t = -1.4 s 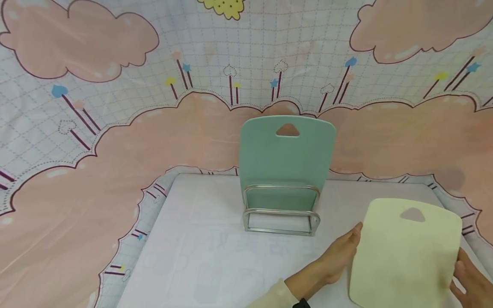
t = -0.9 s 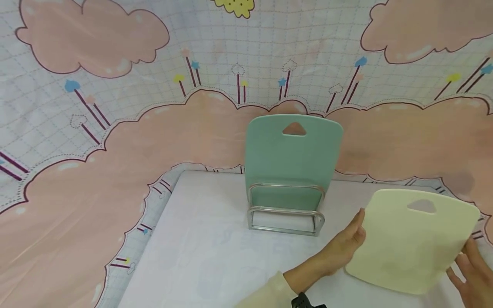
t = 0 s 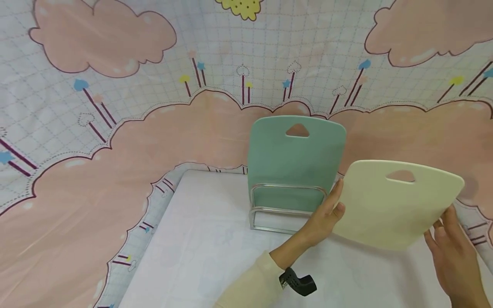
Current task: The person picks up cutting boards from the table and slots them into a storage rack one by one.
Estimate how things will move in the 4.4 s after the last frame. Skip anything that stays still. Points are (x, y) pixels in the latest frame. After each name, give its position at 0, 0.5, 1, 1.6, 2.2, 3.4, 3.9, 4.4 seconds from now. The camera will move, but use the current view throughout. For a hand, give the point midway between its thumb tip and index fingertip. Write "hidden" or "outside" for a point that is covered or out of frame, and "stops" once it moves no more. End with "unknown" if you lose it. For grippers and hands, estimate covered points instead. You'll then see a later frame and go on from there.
cream cutting board: (393, 204) (377, 195) (359, 192) (340, 191) (321, 191) (294, 196) stops
left hand: (336, 191) (320, 184) (306, 181) (290, 183) (273, 184) (250, 190) (252, 194) (253, 194)
right hand: (435, 216) (413, 208) (393, 203) (372, 200) (354, 199) (328, 200) (323, 201) (319, 202)

